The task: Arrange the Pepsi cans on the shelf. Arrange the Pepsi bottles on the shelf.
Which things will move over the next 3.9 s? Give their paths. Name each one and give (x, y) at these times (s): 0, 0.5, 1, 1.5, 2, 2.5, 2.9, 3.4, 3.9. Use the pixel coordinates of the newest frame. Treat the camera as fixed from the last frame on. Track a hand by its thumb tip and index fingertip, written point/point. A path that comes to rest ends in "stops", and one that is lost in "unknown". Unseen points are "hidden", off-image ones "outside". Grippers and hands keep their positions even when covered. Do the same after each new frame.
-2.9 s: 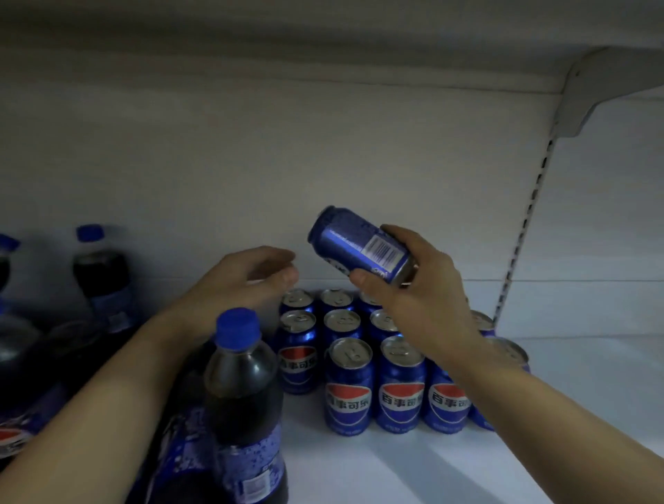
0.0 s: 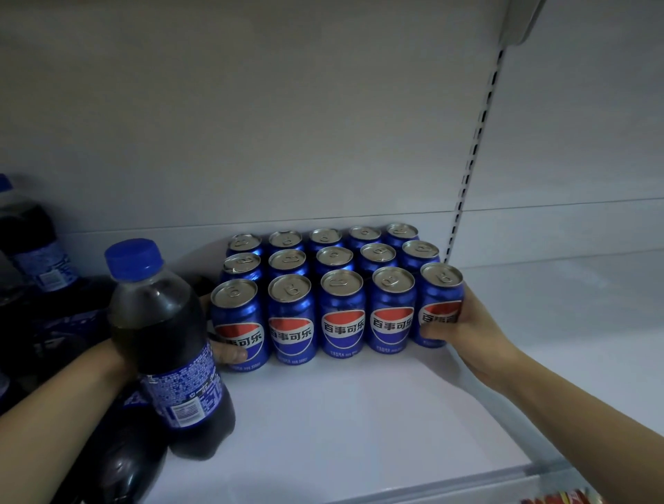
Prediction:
Pepsi bottle with blue cap: hidden hidden hidden (144, 291) (149, 290) (128, 249) (163, 243) (183, 243) (155, 245)
right hand: (420, 338)/(421, 284) (420, 329)/(437, 261) (303, 344)/(305, 246) (180, 270)/(170, 252) (205, 285)/(202, 271) (130, 198)/(144, 189) (147, 194)/(160, 191) (170, 198)/(175, 193) (130, 166)/(144, 173)

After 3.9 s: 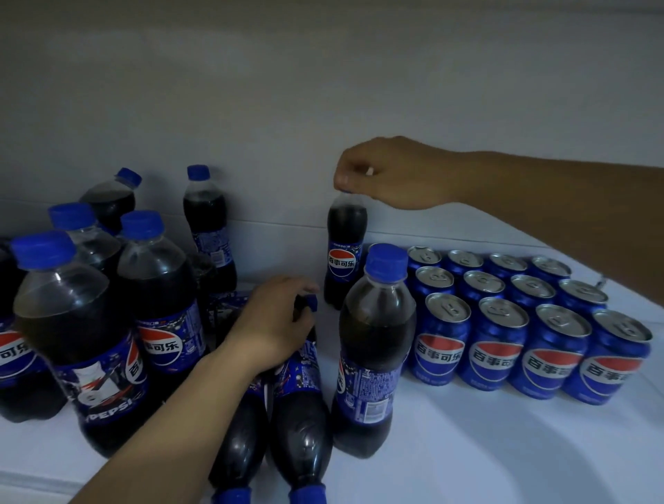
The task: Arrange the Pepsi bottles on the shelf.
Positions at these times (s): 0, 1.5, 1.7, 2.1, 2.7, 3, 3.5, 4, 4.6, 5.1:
Pepsi bottle with blue cap: (345, 247) hidden hidden hidden hidden (350, 190) stops
Pepsi bottle with blue cap: (372, 351) (341, 244) (342, 256) (341, 263) (347, 264) (352, 292) stops
Pepsi bottle with blue cap: (299, 400) (299, 400) (299, 400) (299, 400) (299, 400) (299, 400) (306, 388) (318, 290) (327, 292) (343, 291)
left hand: (313, 312)/(323, 296) (326, 334)/(314, 298) (326, 336)/(316, 296) (325, 336)/(323, 295) (323, 334)/(318, 309) (314, 322)/(317, 313) (288, 324)/(318, 317) (327, 333)/(318, 281) (333, 341)/(320, 287) (349, 338)/(330, 291)
right hand: (338, 174)/(336, 180) (332, 192)/(331, 186) (340, 210)/(336, 204) (341, 217)/(332, 209) (340, 216)/(331, 193) (351, 266)/(331, 239) (336, 440)/(296, 447) (325, 245)/(320, 223) (323, 225)/(304, 199) (341, 230)/(318, 197)

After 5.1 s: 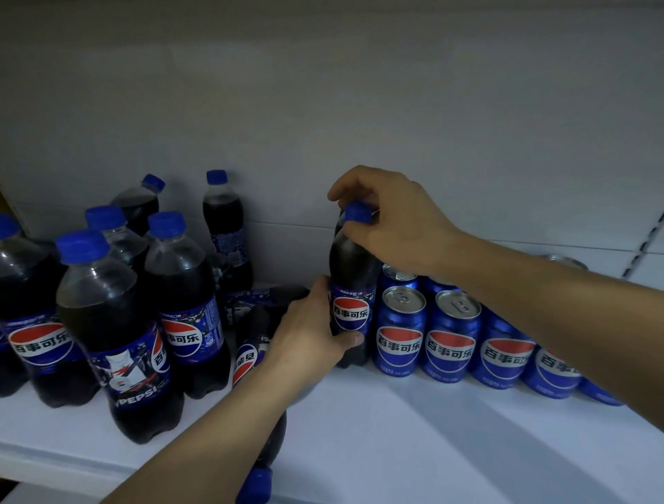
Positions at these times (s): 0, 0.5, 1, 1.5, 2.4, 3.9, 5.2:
Pepsi bottle with blue cap: (354, 288) (351, 286) (340, 288) stops
Pepsi bottle with blue cap: (259, 385) (259, 385) (242, 410) (245, 367) (254, 314) (280, 306) (317, 244)
left hand: (360, 334)/(341, 289) (362, 338)/(336, 279) (283, 319)/(293, 301) (271, 286)/(312, 309) (309, 375)/(288, 317) (285, 361)/(263, 296) (296, 364)/(300, 307)
right hand: (351, 228)/(329, 197) (349, 235)/(325, 201) (302, 400)/(255, 392) (290, 371)/(271, 342) (232, 238)/(291, 227) (250, 252)/(261, 264) (307, 199)/(330, 190)

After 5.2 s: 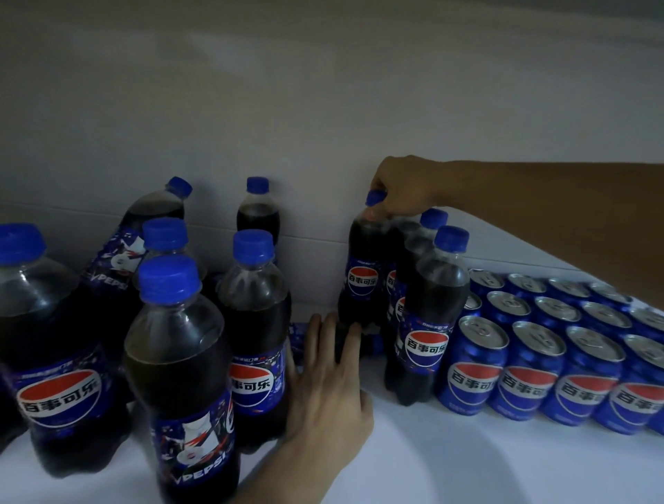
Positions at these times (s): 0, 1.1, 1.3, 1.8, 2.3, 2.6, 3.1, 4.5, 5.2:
Pepsi bottle with blue cap: (366, 265) (384, 286) stops
Pepsi bottle with blue cap: (316, 341) (344, 298) (341, 299) (346, 299) (369, 293) (372, 289) (370, 285) hidden hidden
Pepsi bottle with blue cap: (254, 343) (254, 343) (254, 343) (254, 343) (254, 343) (254, 343) (254, 343) (364, 291) (373, 313)
left hand: (353, 404)/(350, 336) (371, 283)/(317, 245) (372, 286)/(308, 243) (372, 372)/(326, 319) (381, 361)/(352, 326) (375, 354)/(353, 313) (370, 350)/(353, 306) (361, 349)/(343, 308) (379, 369)/(353, 328)
right hand: (361, 216)/(380, 207) (359, 247)/(347, 231) (349, 255)/(334, 236) (338, 241)/(372, 233) (359, 238)/(359, 228) (365, 235)/(362, 224) (351, 224)/(355, 219) (346, 218)/(349, 202) (366, 253)/(362, 222)

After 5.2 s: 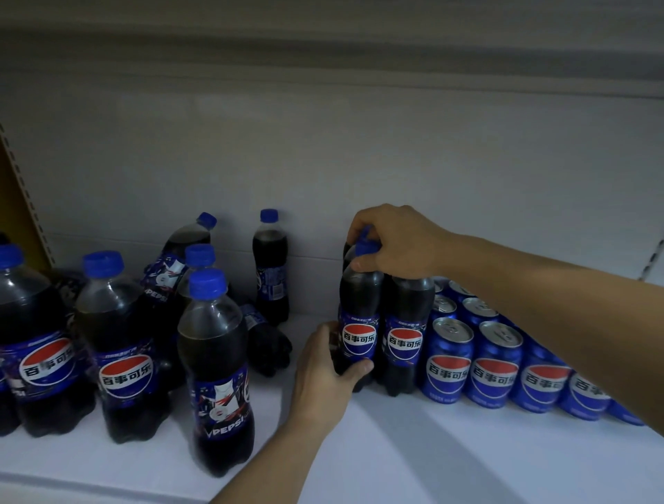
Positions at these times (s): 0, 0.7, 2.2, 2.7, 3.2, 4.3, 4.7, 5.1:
Pepsi bottle with blue cap: (216, 374) (216, 374) (302, 245) (318, 261) (324, 272) (311, 231) stops
Pepsi bottle with blue cap: (189, 286) (189, 286) (189, 286) (189, 286) (189, 286) (240, 309) (301, 257) (312, 266)
left hand: (368, 364)/(346, 330) (306, 352)/(313, 356) (322, 311)/(285, 276) (323, 311)/(316, 277) (340, 312)/(320, 279) (246, 359)/(218, 310) (311, 312)/(295, 275) (323, 311)/(313, 289)
right hand: (350, 266)/(348, 242) (199, 218)/(201, 208) (290, 170)/(287, 173) (310, 218)/(306, 217) (320, 231)/(315, 228) (219, 242)/(225, 236) (279, 196)/(282, 189) (301, 221)/(301, 215)

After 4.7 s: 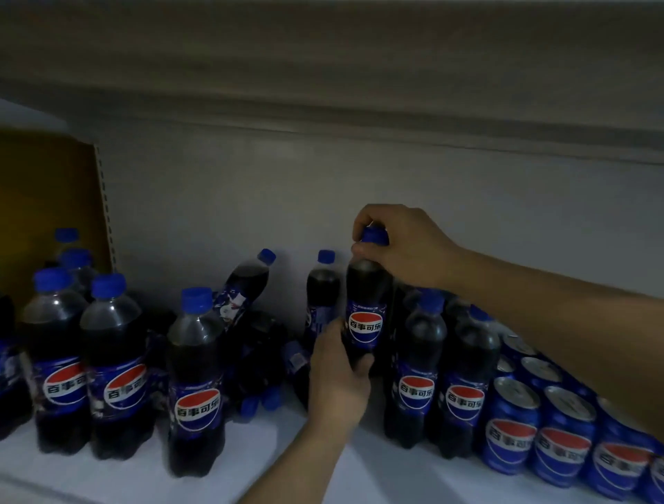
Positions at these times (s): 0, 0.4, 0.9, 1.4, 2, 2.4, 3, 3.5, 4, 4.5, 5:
Pepsi bottle with blue cap: (366, 303) (372, 312) (370, 328) (372, 323) (372, 323) (372, 323) (372, 323) (372, 323) (372, 323) hidden hidden
Pepsi bottle with blue cap: (297, 364) (297, 364) (297, 364) (297, 364) (304, 365) (327, 395) (330, 360) (332, 361) (353, 357) (373, 360) (377, 363)
left hand: (367, 358)/(353, 319) (375, 356)/(366, 332) (366, 371)/(365, 338) (340, 385)/(342, 357) (312, 376)/(321, 379) (339, 382)/(343, 392) (337, 359)/(337, 336) (345, 401)/(328, 358) (342, 411)/(337, 374) (361, 411)/(357, 374) (364, 410)/(357, 368)
right hand: (352, 246)/(355, 239) (362, 266)/(363, 260) (362, 291)/(368, 279) (351, 318)/(346, 312) (307, 385)/(322, 358) (312, 435)/(336, 377) (337, 418)/(332, 393) (326, 315)/(319, 299) (340, 302)/(356, 297) (362, 303)/(372, 298) (342, 270)/(367, 274)

